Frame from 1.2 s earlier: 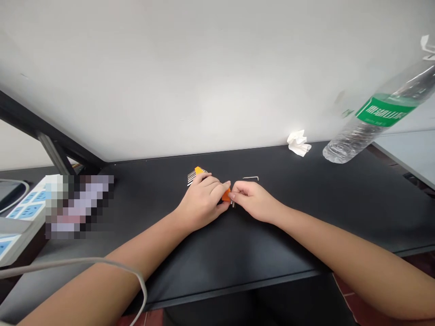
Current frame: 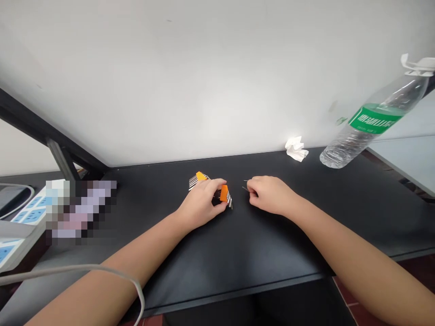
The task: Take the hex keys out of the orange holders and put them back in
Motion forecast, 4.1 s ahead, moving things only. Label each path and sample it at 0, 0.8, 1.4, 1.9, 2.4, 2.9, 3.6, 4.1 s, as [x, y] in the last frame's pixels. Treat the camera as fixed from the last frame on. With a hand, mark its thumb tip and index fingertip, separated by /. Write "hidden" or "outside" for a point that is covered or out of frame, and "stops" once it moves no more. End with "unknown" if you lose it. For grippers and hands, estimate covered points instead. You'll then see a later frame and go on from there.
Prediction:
orange hex key holder: [224, 193] [228, 201] [230, 205] [224, 194] [222, 209] [222, 217] stops
small silver hex key: [246, 188] [236, 197] [232, 197] hidden hidden hidden hidden hidden
thin silver hex key: [247, 180] hidden hidden [249, 181] [234, 212] [232, 215] stops
left hand: [223, 200]/[227, 185] [228, 205]/[233, 195] [229, 207]/[231, 197] [226, 204]/[227, 188] [223, 218]/[225, 202] [222, 226]/[227, 210] stops
right hand: [257, 195]/[257, 198] [241, 200]/[241, 201] [228, 200]/[234, 197] [255, 183]/[253, 180] [244, 218]/[241, 215] [234, 216]/[234, 217] [222, 208]/[231, 213] [227, 211]/[233, 218]

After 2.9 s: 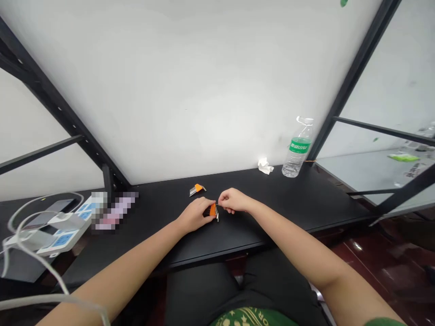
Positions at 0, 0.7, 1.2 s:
right hand: [220, 207]/[220, 207] [212, 202]/[218, 205] [216, 205]/[219, 208]

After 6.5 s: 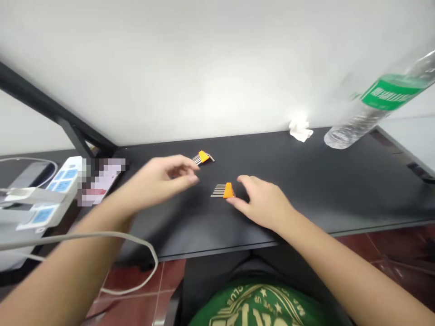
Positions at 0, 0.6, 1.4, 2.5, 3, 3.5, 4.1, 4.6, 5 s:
orange hex key holder: [228, 190] [218, 184] [217, 177] [213, 176] [213, 177] [213, 176] [218, 180] [220, 181] [221, 184]
largest silver hex key: [218, 197] hidden hidden [236, 203] [247, 202] [237, 223] stops
left hand: [201, 176]/[198, 168] [221, 189]/[218, 177] [217, 183]/[218, 168] [215, 181]/[215, 165] [214, 182]/[213, 170] [215, 181]/[213, 169] [219, 186]/[219, 172] [220, 186]/[223, 172] [222, 185]/[225, 174]
right hand: [235, 199]/[242, 185] [219, 184]/[221, 183] [225, 184]/[221, 178] [223, 175]/[222, 173] [245, 167]/[243, 170] [248, 162]/[245, 165] [232, 181]/[230, 177] [224, 177]/[224, 180] [223, 177]/[223, 179]

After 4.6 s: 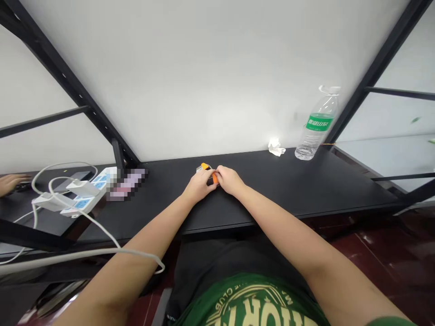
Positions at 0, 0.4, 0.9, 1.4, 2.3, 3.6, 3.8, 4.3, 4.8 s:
right hand: [217, 174]/[217, 177] [216, 173]/[217, 175] [219, 177]/[217, 177] [222, 174]/[219, 173] [220, 174]/[216, 172] [238, 173]/[238, 177] [238, 174]/[240, 176] [236, 174]/[234, 177] [234, 180]/[234, 178]

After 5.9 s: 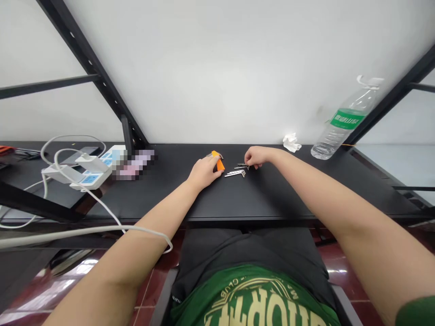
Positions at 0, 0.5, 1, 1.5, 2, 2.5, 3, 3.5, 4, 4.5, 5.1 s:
orange hex key holder: [220, 166] [220, 166] [221, 165] [220, 166] [221, 166] [221, 165] [219, 162] [220, 162] [218, 163] [219, 162] [232, 156]
largest silver hex key: [235, 175] [235, 175] [235, 175] [235, 175] [235, 175] [235, 175] [235, 175] [235, 175] [235, 175] [232, 169] [236, 159]
left hand: [221, 170]/[222, 160] [222, 170]/[222, 160] [222, 170]/[223, 160] [222, 170]/[222, 160] [222, 170]/[222, 160] [222, 169]/[221, 159] [221, 167]/[220, 157] [220, 166]/[219, 156] [218, 166]/[220, 157] [220, 168]/[221, 157] [231, 161]/[233, 150]
right hand: [251, 166]/[249, 168] [249, 166]/[247, 168] [246, 166]/[242, 169] [251, 162]/[247, 165] [247, 167]/[242, 169] [249, 167]/[246, 169] [245, 168]/[244, 171] [251, 167]/[250, 169] [236, 172]/[239, 173] [241, 164]/[241, 169] [236, 158]/[237, 158]

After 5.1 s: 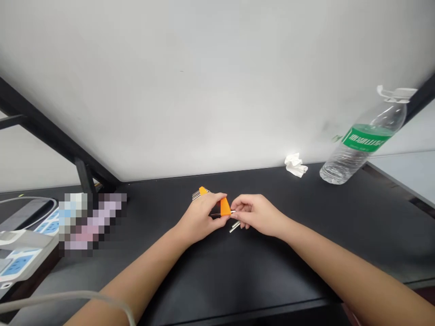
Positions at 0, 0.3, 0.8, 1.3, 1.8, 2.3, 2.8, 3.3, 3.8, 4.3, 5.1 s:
orange hex key holder: [225, 206] [218, 208] [213, 206] [216, 210] [218, 213] [215, 208] [216, 210] stops
largest silver hex key: [232, 213] [221, 220] [219, 216] [223, 219] [226, 221] [223, 215] [222, 218] stops
large silver hex key: hidden hidden [231, 218] [228, 211] [228, 214] [225, 208] [224, 214] stops
medium silver hex key: [235, 227] [235, 227] [235, 227] [235, 227] [235, 227] [235, 227] [235, 227] [233, 221] [227, 214] stops
left hand: [224, 215]/[226, 197] [215, 216]/[220, 200] [213, 213]/[215, 199] [217, 216]/[219, 201] [221, 220]/[221, 203] [217, 214]/[215, 199] [216, 216]/[217, 202] stops
right hand: [231, 215]/[232, 213] [236, 217]/[237, 220] [244, 222]/[244, 225] [242, 213]/[240, 218] [238, 212]/[234, 220] [227, 209]/[231, 210] [251, 212]/[256, 214] [248, 224]/[247, 223] [238, 214]/[238, 213] [239, 213]/[240, 212] [230, 207]/[236, 209]

